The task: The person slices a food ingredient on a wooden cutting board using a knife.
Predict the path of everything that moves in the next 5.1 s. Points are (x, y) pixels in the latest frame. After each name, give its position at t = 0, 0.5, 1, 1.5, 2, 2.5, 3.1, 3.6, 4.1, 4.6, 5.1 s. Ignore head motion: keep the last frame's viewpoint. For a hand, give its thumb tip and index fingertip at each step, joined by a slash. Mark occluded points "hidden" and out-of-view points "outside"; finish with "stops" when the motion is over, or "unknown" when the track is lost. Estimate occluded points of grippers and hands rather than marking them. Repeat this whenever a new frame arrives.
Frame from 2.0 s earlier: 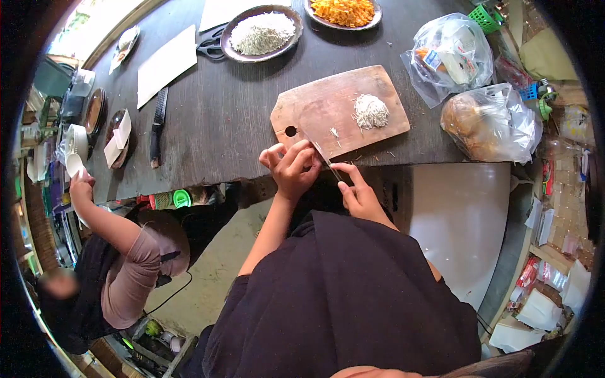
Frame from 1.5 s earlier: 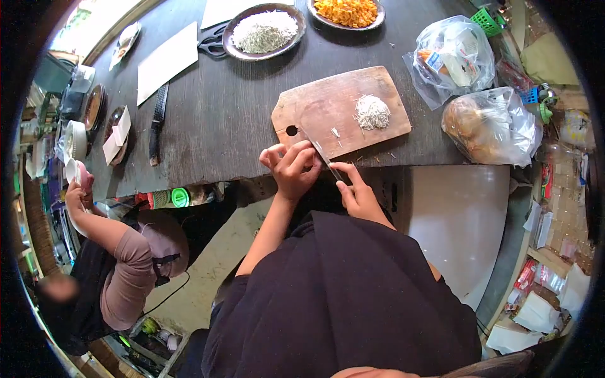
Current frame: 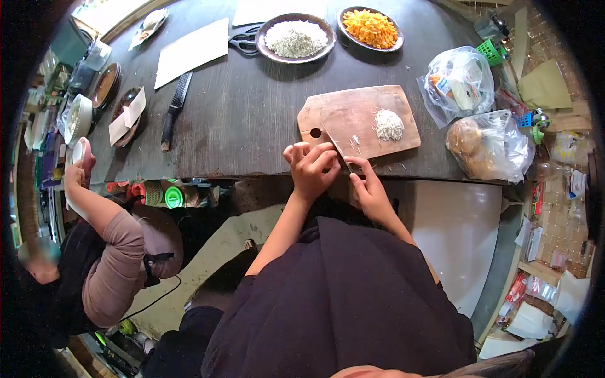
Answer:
kitchen knife with green handle: (346, 163) (357, 167) (366, 172) (356, 175) (391, 177) (395, 192) (367, 176) (352, 173) (346, 173) (345, 170) (350, 169)
right hand: (352, 175)/(347, 157) (358, 175)/(356, 158) (370, 178)/(371, 160) (359, 189)/(358, 172) (390, 182)/(390, 166) (391, 205)/(395, 185) (369, 185)/(365, 167) (353, 185)/(351, 167) (349, 187)/(346, 169) (348, 180)/(346, 162) (351, 181)/(348, 164)

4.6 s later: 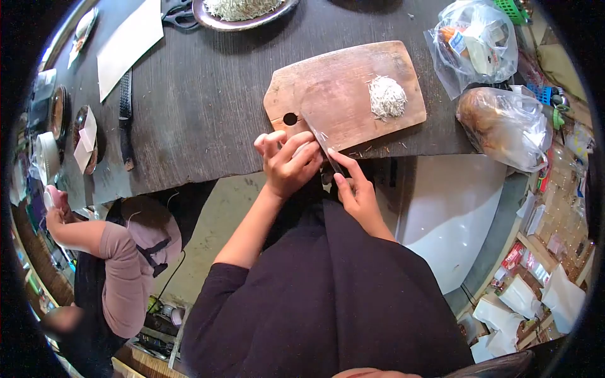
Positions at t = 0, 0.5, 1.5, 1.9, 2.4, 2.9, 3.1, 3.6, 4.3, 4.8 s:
kitchen knife with green handle: (332, 162) (338, 156) (345, 153) (357, 143) (350, 153) (359, 154) (338, 163) (333, 163) (340, 158) (332, 164)
right hand: (336, 174)/(333, 150) (340, 172)/(336, 149) (347, 168)/(343, 143) (360, 159)/(358, 134) (354, 169)/(353, 144) (362, 168)/(364, 142) (343, 179)/(342, 153) (340, 180)/(338, 154) (343, 173)/(341, 149) (339, 180)/(336, 155)

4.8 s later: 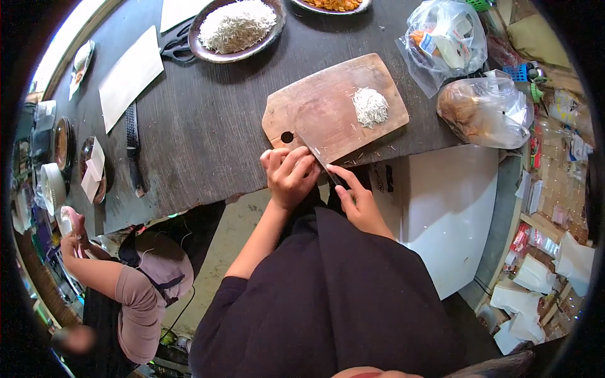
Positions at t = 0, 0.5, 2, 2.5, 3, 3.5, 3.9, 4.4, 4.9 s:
kitchen knife with green handle: (329, 173) (339, 162) (328, 173) (326, 171) (337, 164) (342, 166) (329, 172) stops
right hand: (337, 187)/(331, 165) (342, 175)/(336, 155) (335, 188)/(330, 166) (333, 185)/(329, 163) (343, 177)/(338, 155) (346, 178)/(340, 156) (337, 187)/(331, 167) (335, 186)/(331, 163) (333, 183)/(328, 161)

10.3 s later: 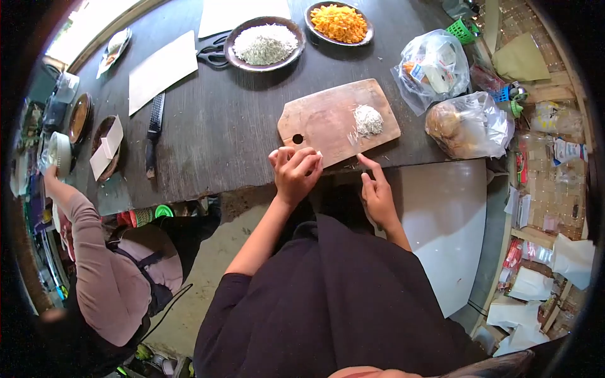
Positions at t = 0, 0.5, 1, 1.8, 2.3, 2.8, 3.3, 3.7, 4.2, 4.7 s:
kitchen knife with green handle: (364, 163) (371, 162) (370, 166) (380, 152) (339, 170) (333, 168) (336, 169) (332, 168) stops
right hand: (361, 175)/(358, 158) (373, 174)/(371, 154) (369, 169)/(364, 151) (377, 167)/(376, 143) (341, 181)/(341, 166) (337, 178)/(328, 160) (338, 174)/(328, 159) (336, 177)/(328, 160) stops

